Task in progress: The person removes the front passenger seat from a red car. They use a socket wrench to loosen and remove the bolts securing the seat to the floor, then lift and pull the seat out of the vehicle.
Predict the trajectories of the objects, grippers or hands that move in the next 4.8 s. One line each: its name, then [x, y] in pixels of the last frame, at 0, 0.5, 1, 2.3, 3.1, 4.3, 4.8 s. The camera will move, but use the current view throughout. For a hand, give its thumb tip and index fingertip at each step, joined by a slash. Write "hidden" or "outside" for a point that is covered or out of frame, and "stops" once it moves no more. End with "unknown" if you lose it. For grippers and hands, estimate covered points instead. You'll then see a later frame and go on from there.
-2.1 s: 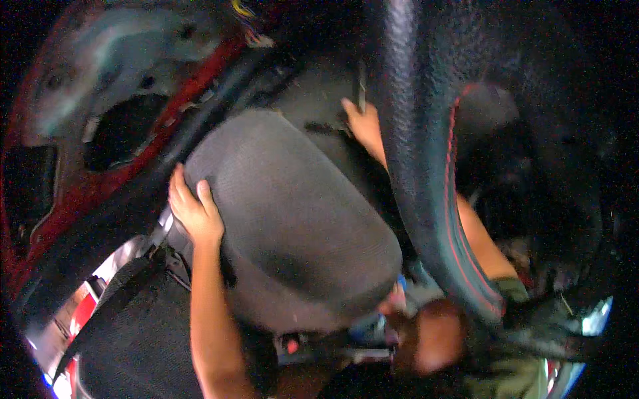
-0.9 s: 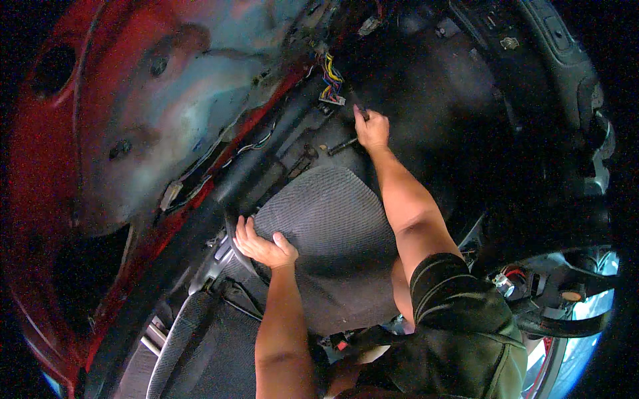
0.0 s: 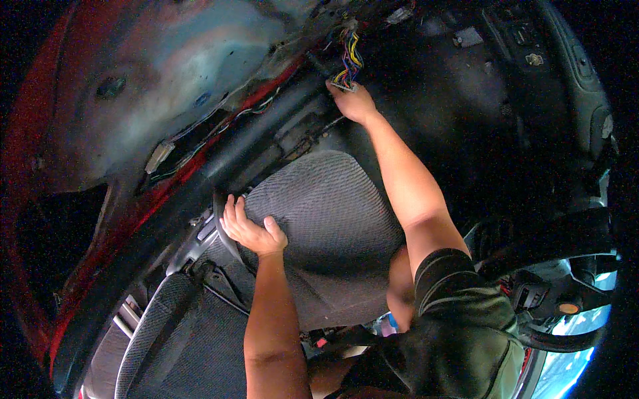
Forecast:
socket wrench with extension: [336, 89] [351, 98] [338, 100] [331, 120] [341, 114] [338, 127] [343, 136]
left hand: [271, 214]/[237, 198] [268, 220]/[238, 201] [265, 220]/[236, 202] [262, 211]/[234, 195] [267, 201]/[242, 186] [276, 200]/[250, 184] [275, 208]/[251, 192]
right hand: [326, 88]/[332, 89] [338, 92]/[349, 104] [325, 94]/[341, 109] [348, 118]/[365, 105] [352, 112]/[348, 111] [361, 114]/[362, 112] [349, 117]/[358, 119]

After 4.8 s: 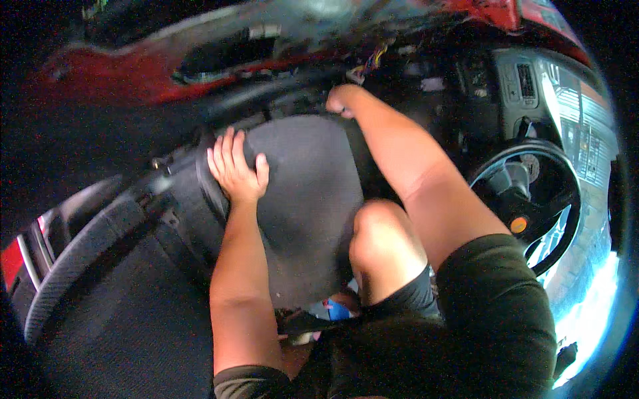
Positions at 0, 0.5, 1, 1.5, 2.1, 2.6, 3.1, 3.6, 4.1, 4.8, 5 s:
socket wrench with extension: [337, 108] [328, 80] [351, 87] [361, 137] [342, 126] [329, 124] stops
left hand: [263, 153]/[240, 131] [261, 147]/[236, 126] [260, 144]/[240, 123] [257, 145]/[239, 125] [257, 149]/[233, 128] [263, 152]/[236, 132] [266, 154]/[234, 135] [263, 148]/[239, 131] [252, 158]/[233, 143] stops
right hand: [329, 104]/[334, 109] [301, 64]/[308, 75] [326, 66]/[320, 79] [340, 116]/[336, 133] [331, 125]/[331, 110] [324, 124]/[334, 116] [324, 124]/[330, 121] [363, 65]/[361, 70] [215, 32]/outside unknown

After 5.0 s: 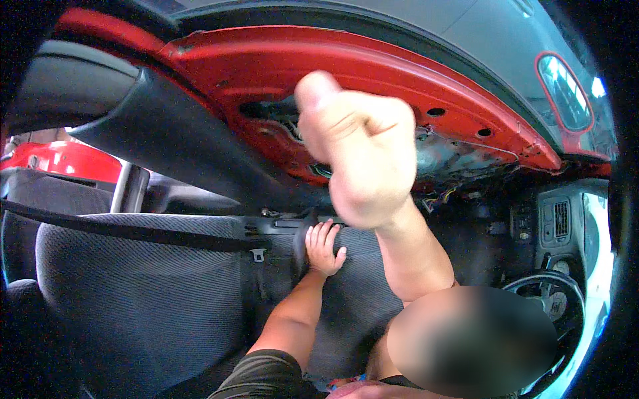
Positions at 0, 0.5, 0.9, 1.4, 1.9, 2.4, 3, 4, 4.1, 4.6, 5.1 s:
left hand: [346, 248]/[337, 226] [343, 244]/[333, 222] [344, 244]/[333, 223] [343, 243]/[332, 222] [345, 242]/[333, 222] [347, 242]/[337, 222] [348, 228]/[340, 216] [416, 231]/[411, 226] [414, 230]/[406, 223] [386, 254]/[382, 243] [307, 177]/[304, 139]
right hand: [319, 71]/[335, 153] [373, 165]/[379, 136] [420, 203]/[422, 200] [362, 229]/[369, 227] [355, 220]/[363, 221] [359, 218]/[368, 219] [352, 218]/[361, 217] [354, 218]/[365, 213] [355, 219]/[367, 213] [356, 222]/[367, 223] [356, 221]/[365, 223]

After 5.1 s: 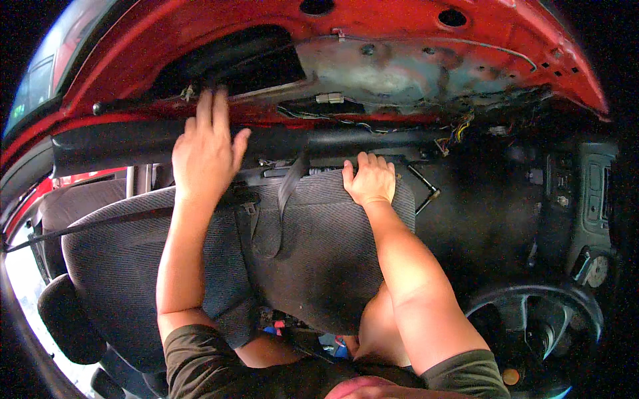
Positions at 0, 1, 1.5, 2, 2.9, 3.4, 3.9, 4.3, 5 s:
left hand: [245, 132]/[225, 95] [306, 226]/[297, 194] [327, 273]/[311, 251] [323, 267]/[305, 248] [302, 285]/[280, 265] [304, 277]/[283, 257] stops
right hand: [348, 163]/[362, 164] [353, 160]/[367, 161] [372, 141]/[391, 135] [367, 131]/[390, 124] [326, 195]/[342, 186] [344, 196]/[365, 182] [458, 131]/[465, 125] [536, 105]/[523, 115] [499, 94]/[498, 91]

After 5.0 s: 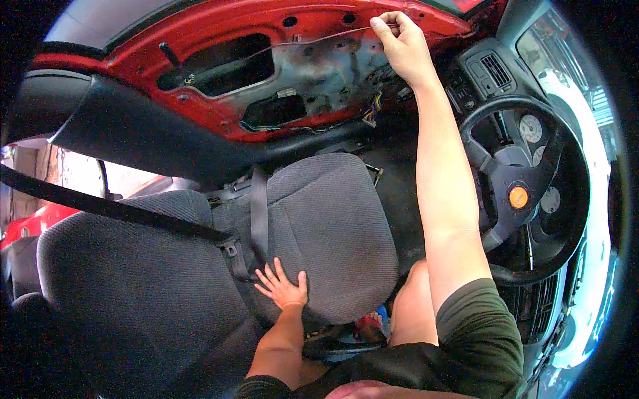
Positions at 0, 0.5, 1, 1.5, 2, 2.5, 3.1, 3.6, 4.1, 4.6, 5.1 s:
red car door without trim panel: [282, 65] [282, 65] [282, 65] [282, 65] [282, 65] [282, 65] [282, 65] [288, 67] [270, 34] [275, 38] [289, 59]
left hand: [303, 271]/[274, 259] [303, 273]/[275, 260] [303, 274]/[275, 262] [287, 240]/[274, 238] [291, 38]/[265, 42] [282, 78]/[244, 63] [296, 233]/[277, 221] [298, 236]/[280, 223] [298, 237]/[280, 224] stops
right hand: [373, 19]/[375, 24] [363, 18]/[381, 16] [351, 28]/[385, 20] [350, 26]/[383, 21] [352, 22]/[385, 18] [386, 19]/[390, 26] [400, 20]/[390, 21] [402, 16]/[395, 15] outside/[365, 3] [364, 6]/[351, 18] [369, 185]/[386, 187]

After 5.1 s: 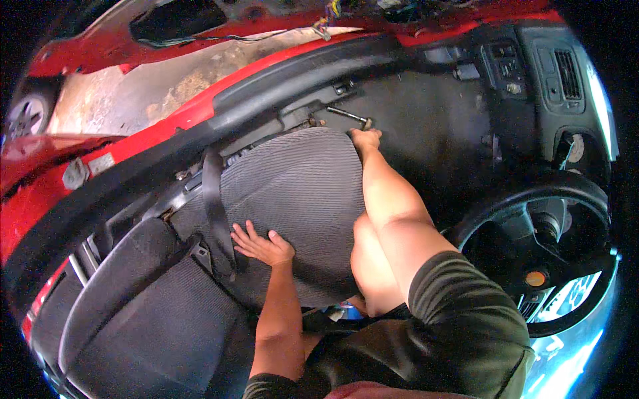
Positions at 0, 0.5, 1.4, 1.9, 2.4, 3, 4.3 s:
socket wrench with extension: [365, 126] [365, 116] [361, 122] [360, 109] [351, 105] [357, 110] [356, 123]
left hand: [272, 229]/[246, 221] [189, 193]/[182, 221] [197, 194]/[186, 220] [200, 191]/[188, 219] [200, 192]/[186, 220] [356, 82]/[352, 88] [369, 118]/[353, 124]
right hand: [353, 131]/[373, 131] [359, 112]/[373, 110] [355, 110]/[352, 118] [352, 122]/[350, 126] [342, 124]/[343, 132] [351, 123]/[355, 130] [351, 135]/[362, 130]

